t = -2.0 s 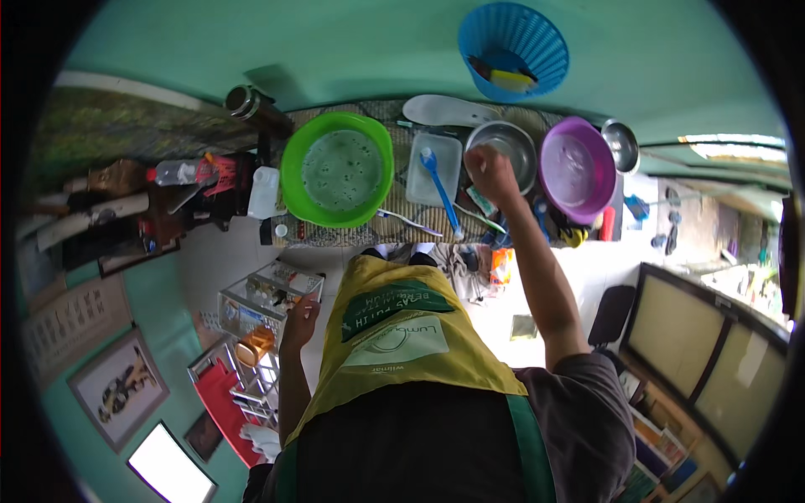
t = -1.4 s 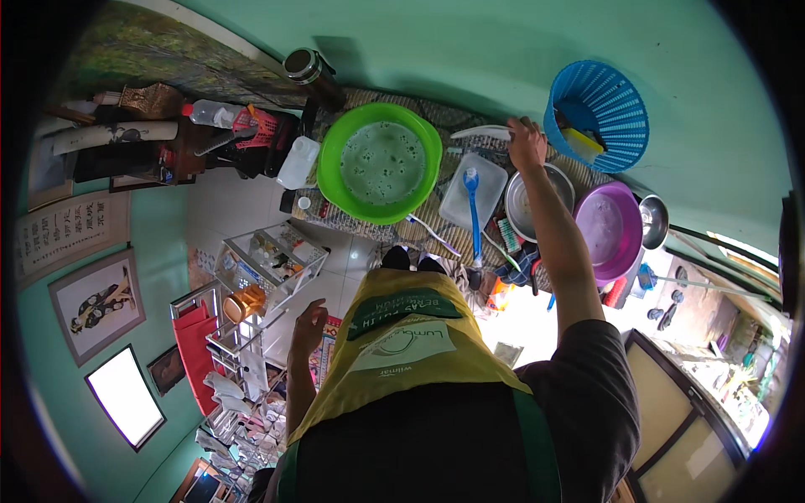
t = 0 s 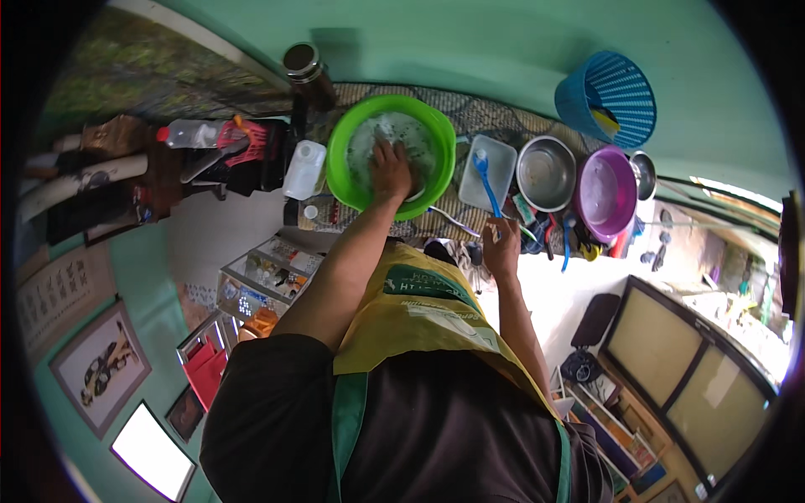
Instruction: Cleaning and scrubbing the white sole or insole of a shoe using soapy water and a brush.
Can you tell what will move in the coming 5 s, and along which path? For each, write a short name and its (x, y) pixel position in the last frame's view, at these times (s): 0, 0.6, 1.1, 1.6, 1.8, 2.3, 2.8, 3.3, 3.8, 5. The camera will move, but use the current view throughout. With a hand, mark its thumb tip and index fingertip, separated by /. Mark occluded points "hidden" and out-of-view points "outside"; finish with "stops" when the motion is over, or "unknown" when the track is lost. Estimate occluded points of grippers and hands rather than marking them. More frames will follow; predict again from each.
blue long-handled brush: (488, 190) (485, 190) (486, 188) (490, 187) (496, 190) (495, 196) (491, 204) (485, 204) (499, 207) (417, 200)
left hand: (407, 164)/(393, 143) (410, 167)/(383, 136) (412, 167)/(392, 138) (407, 182)/(368, 145) (403, 178)/(368, 147) (390, 178)/(395, 163) (375, 169)/(402, 170) (376, 169)/(403, 170) (374, 169)/(406, 168) (360, 171)/(396, 176)
right hand: (487, 228)/(490, 220) (489, 219)/(494, 209) (491, 219)/(495, 207) (493, 204)/(492, 191) (498, 203)/(495, 193) (499, 205)/(495, 198) (497, 208)/(491, 200) (492, 208)/(487, 199) (511, 216)/(509, 209) (433, 206)/(426, 196)

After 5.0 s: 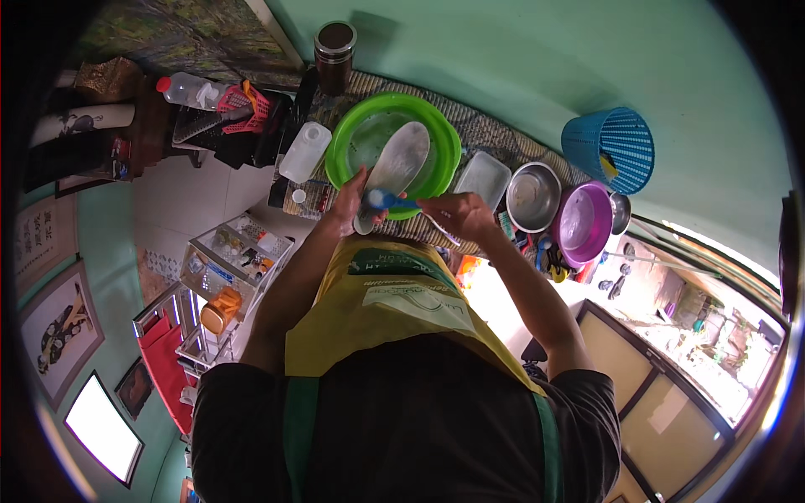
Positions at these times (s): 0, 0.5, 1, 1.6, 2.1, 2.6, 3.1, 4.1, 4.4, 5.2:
white shoe insole: (391, 175) (391, 173) (391, 178) (392, 177) (392, 169) (397, 162) (394, 153) (409, 148) (414, 167) (400, 180)
blue long-handled brush: (416, 205) (424, 194) (415, 205) (410, 196) (405, 191) (408, 207) (402, 216) (424, 206) (432, 186) (423, 195)
left hand: (362, 165)/(395, 176) (362, 162)/(397, 174) (369, 167)/(398, 184) (367, 166)/(398, 180) (365, 163)/(395, 176) (372, 157)/(403, 167) (369, 155)/(403, 157) (382, 152)/(414, 155) (387, 163)/(416, 170) (365, 168)/(407, 179)
right hand: (428, 213)/(423, 202) (434, 202)/(428, 194) (423, 212)/(415, 197) (412, 199)/(396, 185) (414, 196)/(390, 177) (414, 209)/(387, 201) (403, 216)/(388, 193) (427, 215)/(415, 189) (439, 205)/(417, 181) (424, 201)/(400, 183)

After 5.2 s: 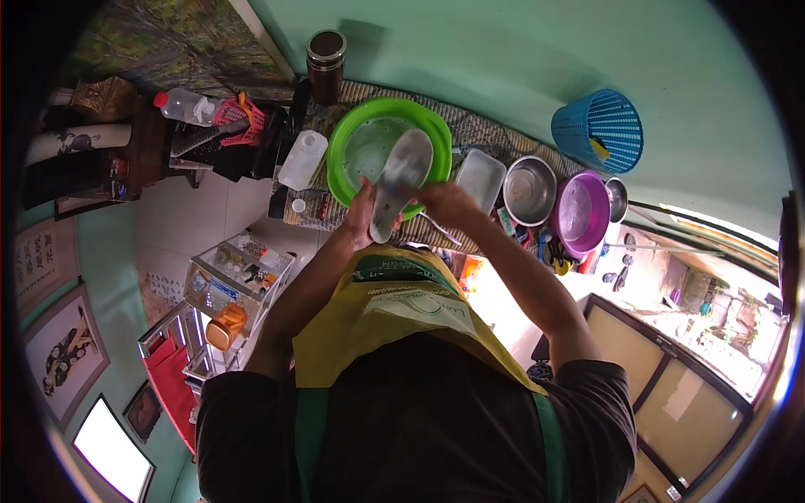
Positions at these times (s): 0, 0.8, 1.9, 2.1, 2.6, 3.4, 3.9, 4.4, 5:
white shoe insole: (398, 182) (385, 178) (380, 190) (379, 182) (384, 179) (387, 188) (386, 192) (374, 195) (379, 196)
blue long-handled brush: (421, 195) (410, 185) (399, 172) (396, 182) (410, 192) (408, 169) (429, 161) (406, 173) (419, 165)
left hand: (362, 172)/(404, 181) (375, 158)/(394, 155) (358, 150)/(389, 144) (359, 143)/(394, 144) (371, 154)/(393, 141) (371, 153)/(400, 156) (371, 146)/(406, 154) (357, 148)/(391, 153) (360, 151)/(396, 158)
right hand: (422, 201)/(398, 185) (406, 186)/(397, 164) (400, 182)/(385, 151) (395, 190)/(380, 160) (411, 197)/(399, 168) (412, 178)/(394, 149) (428, 167)/(413, 143) (408, 176)/(390, 154) (415, 168)/(398, 148)

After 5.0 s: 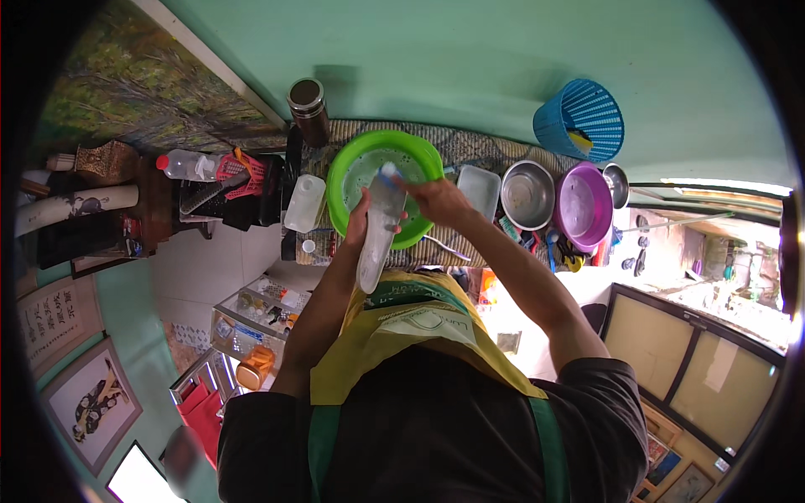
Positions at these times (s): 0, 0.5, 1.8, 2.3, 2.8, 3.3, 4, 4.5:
white shoe insole: (382, 225) (372, 215) (382, 219) (384, 215) (376, 206) (380, 204) (381, 204) (388, 202)
blue long-handled brush: (414, 190) (404, 215) (413, 187) (406, 201) (405, 208) (420, 206) (417, 210) (412, 182)
left hand: (357, 185)/(392, 186) (352, 174)/(387, 174) (356, 175)/(397, 175) (353, 172)/(400, 175) (353, 166)/(393, 164) (358, 166)/(397, 160) (359, 166)/(397, 162) (355, 169)/(390, 162)
right hand: (411, 193)/(391, 177) (410, 217)/(382, 208) (415, 192)/(396, 179) (411, 203)/(392, 176) (416, 206)/(396, 189) (417, 214)/(397, 201) (416, 215)/(393, 203) (412, 198)/(391, 174)

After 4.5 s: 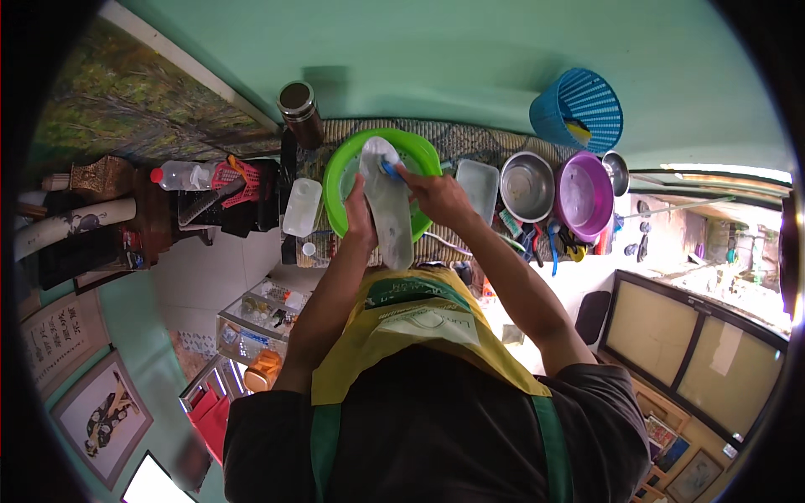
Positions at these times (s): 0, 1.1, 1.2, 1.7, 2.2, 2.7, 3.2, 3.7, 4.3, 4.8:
white shoe insole: (387, 202) (380, 191) (377, 198) (377, 196) (388, 201) (391, 203) (386, 208) (379, 217) stops
blue long-handled brush: (410, 181) (371, 197) (387, 195) (393, 187) (403, 162) (402, 160) (400, 186) (428, 194) (430, 192) (419, 204)
left hand: (351, 171)/(387, 162) (345, 159)/(377, 144) (339, 158)/(373, 143) (341, 159)/(375, 154) (353, 160)/(388, 154) (362, 159)/(393, 155) (357, 163)/(390, 158) (370, 166)/(403, 176) (374, 176)/(407, 187) (372, 173)/(405, 183)
right hand: (411, 197)/(389, 173) (384, 201)/(368, 164) (392, 207)/(376, 169) (401, 199)/(385, 161) (405, 189)/(390, 156) (401, 181)/(390, 149) (402, 195)/(383, 167) (433, 200)/(406, 191) (435, 197)/(411, 184) (429, 202)/(406, 186)

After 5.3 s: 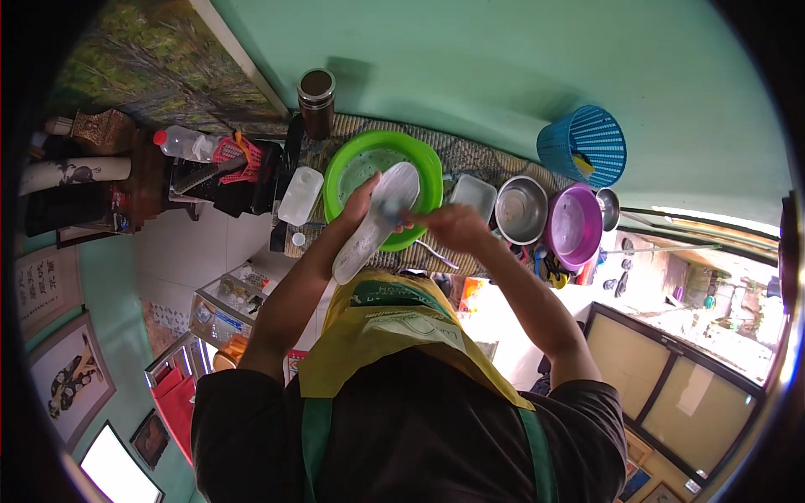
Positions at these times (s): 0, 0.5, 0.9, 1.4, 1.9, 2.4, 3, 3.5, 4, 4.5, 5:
white shoe insole: (379, 220) (381, 215) (383, 216) (384, 213) (379, 212) (379, 213) (382, 207) (382, 202) (371, 177) (345, 172) (342, 180)
blue long-handled brush: (420, 220) (407, 231) (428, 183) (416, 195) (406, 203) (418, 206) (420, 218) (405, 204) (424, 238) (394, 207) (392, 220)
left hand: (373, 171)/(403, 183) (372, 168)/(402, 179) (372, 174)/(403, 187) (373, 171)/(401, 186) (366, 165)/(401, 181) (370, 168)/(402, 174) (372, 164)/(409, 165) (364, 159)/(402, 163) (330, 153)/(359, 130) (348, 173)/(371, 155) (354, 180)/(358, 158)
right hand: (435, 217)/(409, 201) (427, 227)/(400, 210) (429, 195)/(411, 174) (422, 194)/(406, 173) (425, 198)/(409, 177) (420, 212)/(399, 197) (423, 221)/(400, 202) (410, 202)/(394, 180) (411, 240)/(415, 208) (399, 216)/(390, 190) (400, 219)/(393, 192)

